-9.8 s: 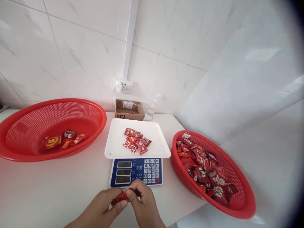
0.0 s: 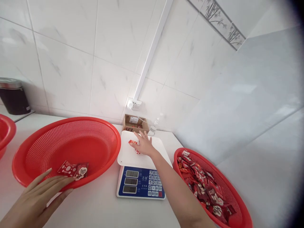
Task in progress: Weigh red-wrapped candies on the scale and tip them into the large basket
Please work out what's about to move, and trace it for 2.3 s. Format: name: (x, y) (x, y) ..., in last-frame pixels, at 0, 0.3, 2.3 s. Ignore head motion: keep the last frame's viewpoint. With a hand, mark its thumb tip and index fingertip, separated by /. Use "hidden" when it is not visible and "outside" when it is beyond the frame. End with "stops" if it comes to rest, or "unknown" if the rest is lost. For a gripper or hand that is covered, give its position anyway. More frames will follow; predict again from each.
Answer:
bunch of red patterned candy packets: (135, 146) (135, 145) (93, 149)
right hand: (129, 143)/(134, 133) (131, 150)/(133, 139) (131, 145)/(128, 139)

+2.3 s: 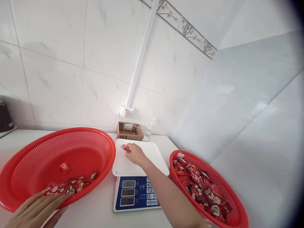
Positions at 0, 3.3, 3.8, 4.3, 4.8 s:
handful of red-wrapped candies: hidden hidden (188, 170) (174, 155) (144, 154)
right hand: (126, 154)/(123, 148) (196, 164)/(193, 164) (187, 173)/(184, 167) (171, 155)/(170, 152) (146, 147)/(144, 145)

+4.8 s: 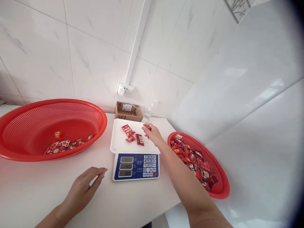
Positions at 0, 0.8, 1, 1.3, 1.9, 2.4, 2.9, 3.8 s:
right hand: (144, 127)/(142, 126) (140, 128)/(140, 123) (146, 127)/(146, 122) (176, 138)/(176, 133) (185, 152)/(184, 151) (187, 145)/(186, 147) (160, 139)/(159, 139) (181, 156)/(181, 151)

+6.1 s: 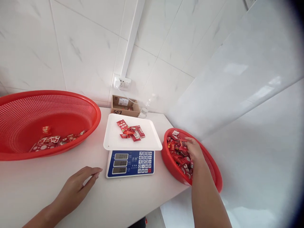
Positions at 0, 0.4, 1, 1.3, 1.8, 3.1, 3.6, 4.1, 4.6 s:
dark red candy packet with white label: (141, 132) (141, 132) (141, 132) (141, 132) (141, 132) (157, 137) hidden hidden hidden
right hand: (185, 143)/(182, 138) (176, 135)/(174, 133) (166, 142)/(166, 137) (167, 153)/(170, 148) (167, 153)/(170, 148) (160, 143)/(158, 139) (175, 153)/(175, 149) (155, 143)/(154, 136) (125, 138)/(127, 131)

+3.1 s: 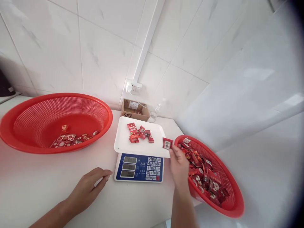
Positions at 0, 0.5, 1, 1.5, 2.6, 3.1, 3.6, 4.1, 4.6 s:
red plastic basket with sticker: hidden hidden hidden hidden outside outside (21, 116) (51, 122) (79, 116)
large red plastic basket: (57, 123) (57, 123) (57, 123) (57, 123) (57, 123) (21, 131) hidden hidden hidden
right hand: (171, 150)/(169, 145) (186, 162)/(186, 158) (165, 149)/(164, 142) (135, 142)/(136, 134) (174, 158)/(175, 151) stops

